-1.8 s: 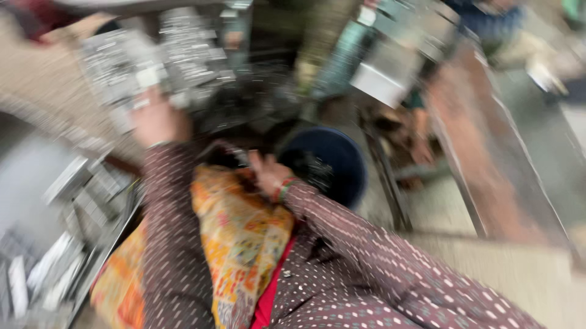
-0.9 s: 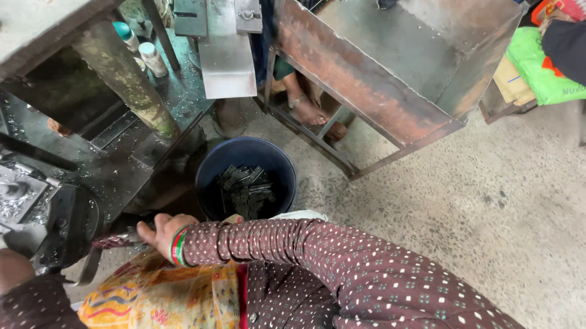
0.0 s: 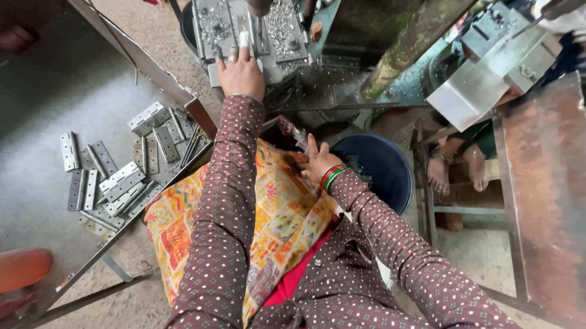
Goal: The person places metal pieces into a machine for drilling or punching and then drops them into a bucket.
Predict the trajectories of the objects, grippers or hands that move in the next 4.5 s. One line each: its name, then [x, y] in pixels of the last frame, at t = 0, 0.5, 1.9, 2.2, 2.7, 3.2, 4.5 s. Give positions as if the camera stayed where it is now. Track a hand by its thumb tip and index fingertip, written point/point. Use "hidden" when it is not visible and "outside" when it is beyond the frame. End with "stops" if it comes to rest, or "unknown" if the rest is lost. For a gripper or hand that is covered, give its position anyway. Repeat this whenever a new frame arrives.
steel butt hinge: [249, 32] [250, 33] [253, 22] [253, 22] [253, 22] [253, 22] [245, 14]
steel butt hinge: [122, 181] [122, 181] [122, 181] [111, 185] [122, 180] [215, 66] [248, 52]
left hand: [254, 65]/[252, 63] [252, 65]/[251, 65] [134, 178]/[129, 174] [132, 178]/[127, 174] [124, 175]/[124, 172] [197, 71]/[195, 48] [258, 76]/[256, 73]
right hand: [304, 173]/[313, 133] [307, 177]/[313, 138] [307, 159]/[311, 131] [305, 161]/[310, 132] stops

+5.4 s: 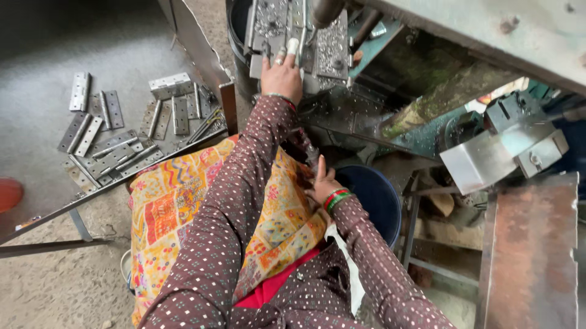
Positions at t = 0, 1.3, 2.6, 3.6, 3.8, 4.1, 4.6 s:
steel butt hinge: [301, 38] [300, 56] [298, 61] [297, 56] [300, 52] [302, 49] [301, 36]
left hand: [295, 74]/[294, 72] [299, 91]/[298, 86] [296, 82]/[293, 70] [295, 78]/[292, 69] [295, 76]/[294, 72] [296, 74]/[294, 67] [297, 63]/[296, 60]
right hand: [306, 189]/[327, 152] [319, 171]/[332, 143] [318, 173]/[331, 144] [305, 191]/[324, 158] [314, 188]/[332, 153] [305, 195]/[324, 162] [310, 193]/[324, 159]

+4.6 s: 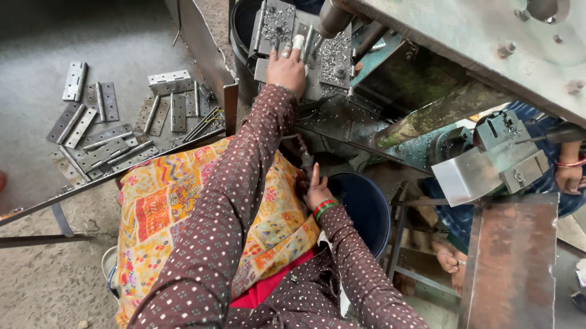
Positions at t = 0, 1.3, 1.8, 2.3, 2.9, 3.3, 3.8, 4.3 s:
cloth-wrapped machine lever handle: [307, 159] [304, 153] [306, 151] [313, 150] [312, 149] [311, 148] [311, 145] [310, 152]
steel butt hinge: [72, 124] [50, 133] [58, 138] [189, 56] [297, 70] [289, 72] [301, 75] [300, 61]
left hand: [301, 68]/[300, 66] [66, 142]/[49, 134] [70, 138]/[72, 142] [175, 77]/[172, 66] [283, 76]/[285, 59] [282, 95]/[278, 80] [290, 101]/[289, 87] [295, 83]/[291, 74]
right hand: [306, 197]/[322, 164] [307, 179]/[320, 156] [307, 178]/[321, 155] [313, 175]/[329, 153] [312, 174]/[328, 152] [314, 173]/[328, 152] [319, 173]/[328, 149] [309, 181]/[326, 157]

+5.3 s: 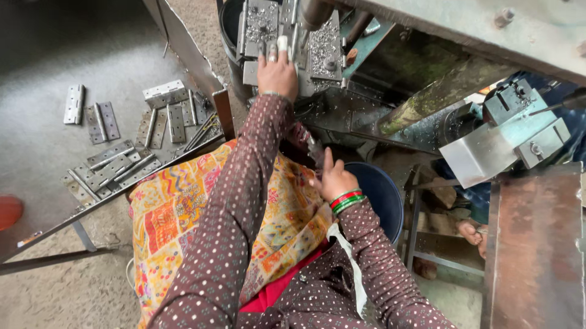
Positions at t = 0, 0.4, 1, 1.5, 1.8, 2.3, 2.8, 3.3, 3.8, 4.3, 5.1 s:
steel butt hinge: [290, 44] [293, 35] [293, 35] [302, 94] [293, 69] [295, 74] [290, 60] [290, 57] [295, 48] [296, 36] [302, 23]
left hand: [290, 70]/[286, 70] [287, 70]/[286, 68] [289, 67]/[287, 67] [295, 105]/[295, 95] [297, 70]/[298, 62] [293, 100]/[291, 89] [290, 84]/[287, 80] [289, 82]/[286, 77] [293, 72]/[291, 66] [292, 66]/[291, 63] [297, 85]/[296, 83]
right hand: [313, 186]/[330, 151] [308, 191]/[327, 154] [311, 191]/[328, 157] [318, 171]/[330, 144] [318, 172]/[332, 145] [320, 173]/[331, 144] [308, 184]/[324, 153] [313, 191]/[324, 159] [310, 188]/[328, 155] [314, 183]/[332, 149] [315, 192]/[327, 158]

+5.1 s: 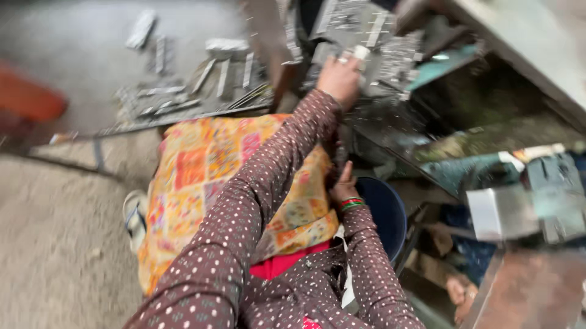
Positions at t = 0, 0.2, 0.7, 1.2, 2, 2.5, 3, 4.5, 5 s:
steel butt hinge: [375, 30] [362, 40] [362, 40] [362, 40] [362, 40] [375, 31] [354, 27] hidden hidden
steel butt hinge: [157, 101] [157, 101] [150, 117] [153, 123] [353, 77] [362, 63] [346, 49] [348, 48] [379, 33]
left hand: [353, 85]/[351, 83] [305, 124]/[308, 104] [135, 129]/[137, 113] [145, 125]/[144, 118] [348, 102]/[348, 88] [357, 83]/[355, 74] [351, 91]/[355, 82] [352, 38]/[350, 24] [374, 57]/[370, 51]
right hand: [329, 193]/[351, 165] [332, 192]/[354, 165] [340, 178]/[359, 159] [343, 180]/[363, 161] [344, 179]/[365, 158] [338, 189]/[359, 167] [333, 190]/[352, 166] [320, 177]/[330, 156] [341, 184]/[362, 156]

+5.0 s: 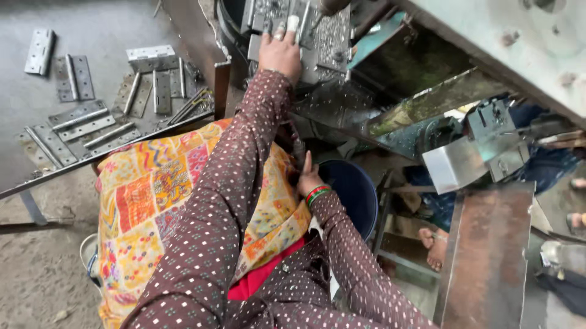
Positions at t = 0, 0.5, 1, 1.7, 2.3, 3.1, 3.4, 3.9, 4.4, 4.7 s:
steel butt hinge: [301, 25] [298, 22] [293, 68] [286, 60] [292, 50] [292, 50] [296, 40] [297, 32] [298, 21] [298, 27]
left hand: [301, 52]/[297, 45] [292, 52]/[290, 50] [287, 97]/[285, 91] [285, 74]/[281, 57] [293, 67]/[287, 57] [290, 74]/[286, 68] [291, 66]/[288, 64] [291, 58]/[288, 57] [294, 60]/[291, 61] [289, 94]/[288, 84]

